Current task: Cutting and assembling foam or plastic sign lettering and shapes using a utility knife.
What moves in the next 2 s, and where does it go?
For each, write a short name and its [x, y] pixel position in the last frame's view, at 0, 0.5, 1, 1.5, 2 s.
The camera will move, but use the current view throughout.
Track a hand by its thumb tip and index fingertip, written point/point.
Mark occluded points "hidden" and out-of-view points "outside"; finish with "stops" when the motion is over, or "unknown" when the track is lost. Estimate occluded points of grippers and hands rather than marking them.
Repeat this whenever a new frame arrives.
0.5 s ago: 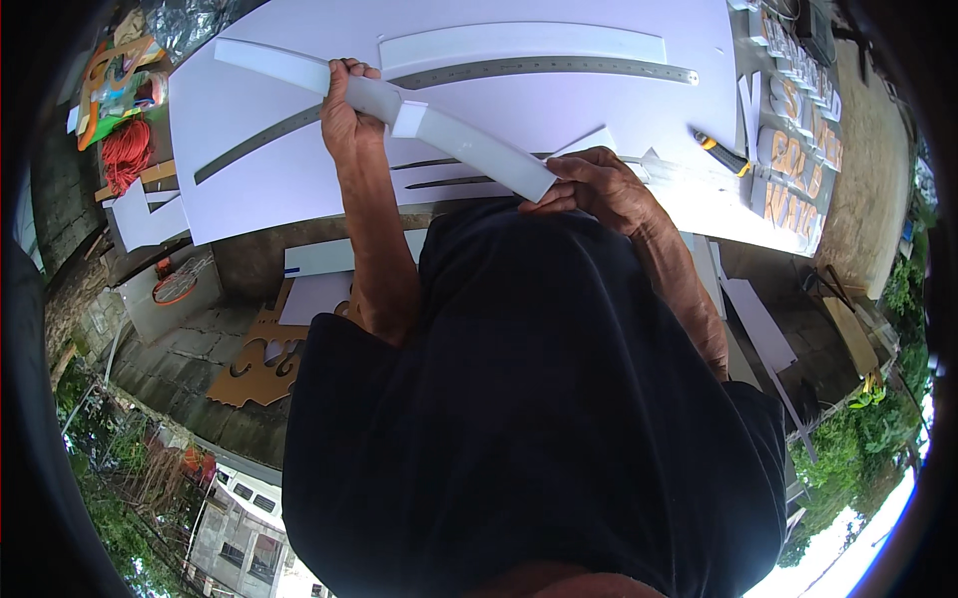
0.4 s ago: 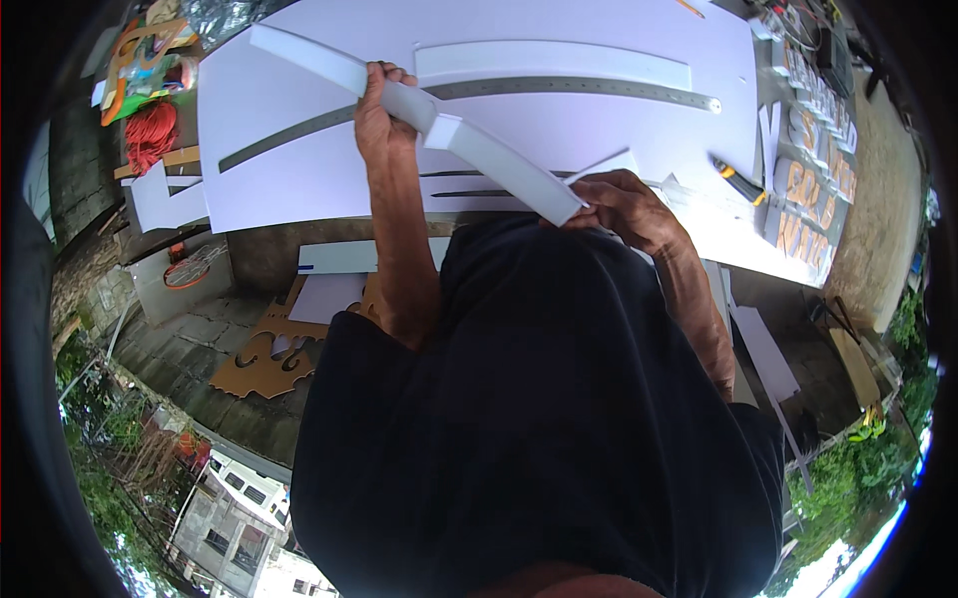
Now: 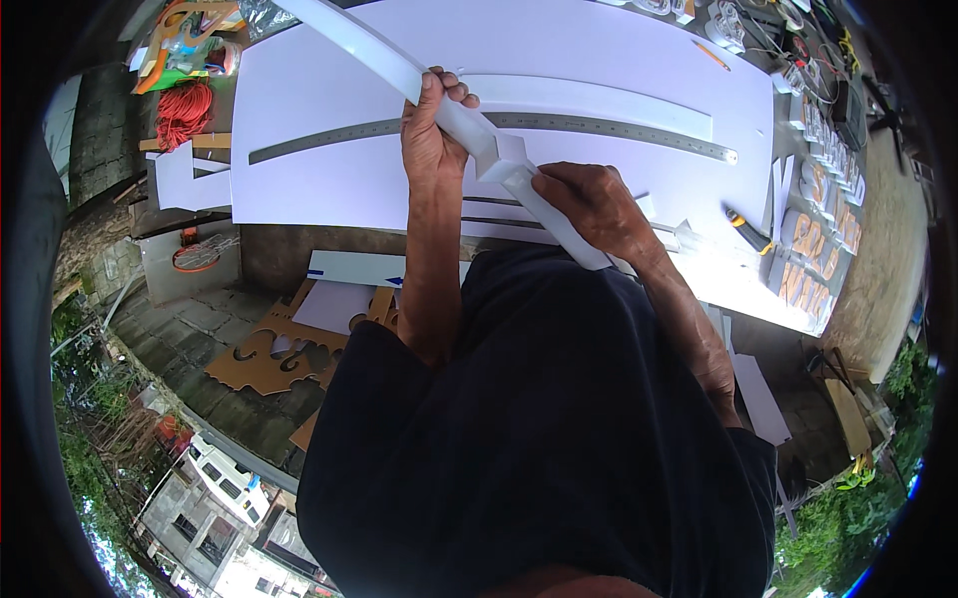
long white plastic strip with a folded section: [454, 118] [446, 110] [450, 106] [448, 114] [407, 103]
left hand: [426, 77]/[435, 73] [420, 80]/[432, 62] [433, 75]/[440, 62] [428, 77]/[428, 62] [394, 83]/[407, 73]

